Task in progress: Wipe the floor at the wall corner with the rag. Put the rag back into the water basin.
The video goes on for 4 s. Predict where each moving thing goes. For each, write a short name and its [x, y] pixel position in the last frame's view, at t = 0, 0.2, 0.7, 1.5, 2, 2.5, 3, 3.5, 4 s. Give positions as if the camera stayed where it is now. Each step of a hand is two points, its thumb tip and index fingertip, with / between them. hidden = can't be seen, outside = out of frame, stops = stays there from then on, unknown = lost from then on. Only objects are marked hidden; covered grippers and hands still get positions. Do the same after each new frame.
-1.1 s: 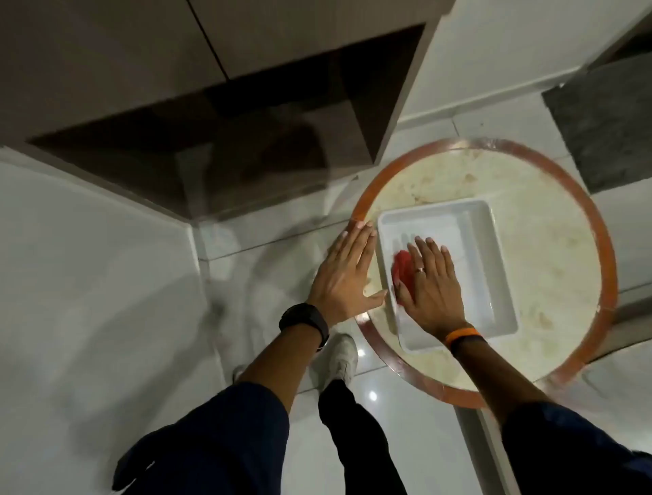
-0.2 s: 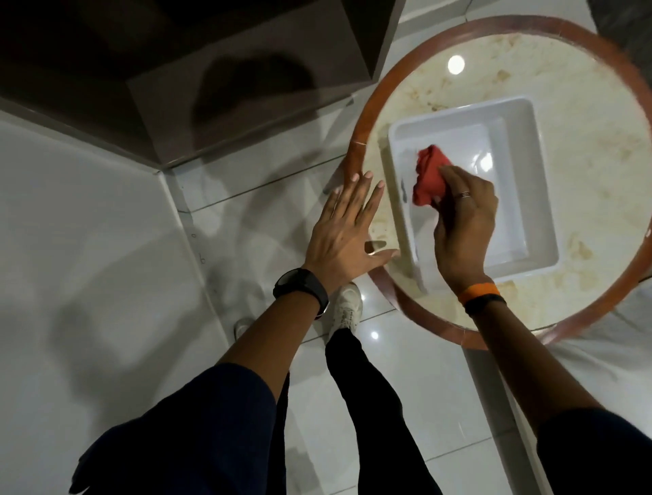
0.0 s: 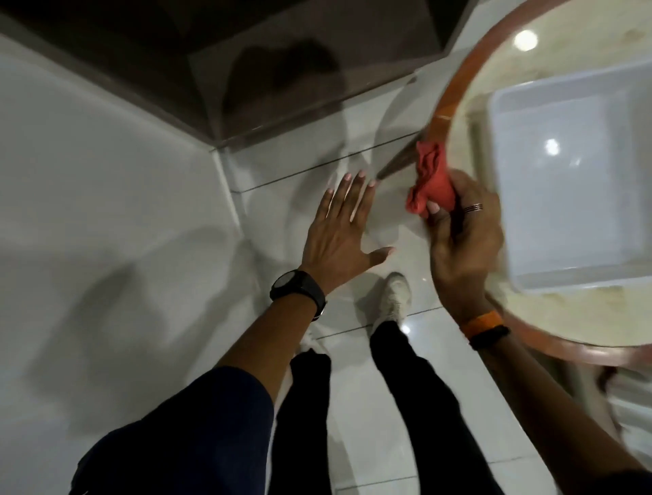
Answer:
red rag: [432, 181] [319, 236] [240, 229] [254, 259] [260, 273] [260, 270] [245, 227] [280, 272] [454, 167]
left hand: [382, 251]/[355, 188] [287, 275]/[270, 230] [243, 259]/[233, 226] [243, 260]/[234, 227] [241, 274]/[235, 236] [242, 271]/[234, 234] [239, 265]/[234, 227] [265, 284]/[251, 244] [409, 235]/[379, 165]
right hand: [425, 210]/[434, 181] [316, 251]/[315, 236] [239, 225]/[242, 223] [252, 260]/[254, 251] [254, 266]/[259, 259] [255, 277]/[264, 271] [247, 240]/[252, 225] [285, 282]/[283, 267] [482, 195]/[488, 157]

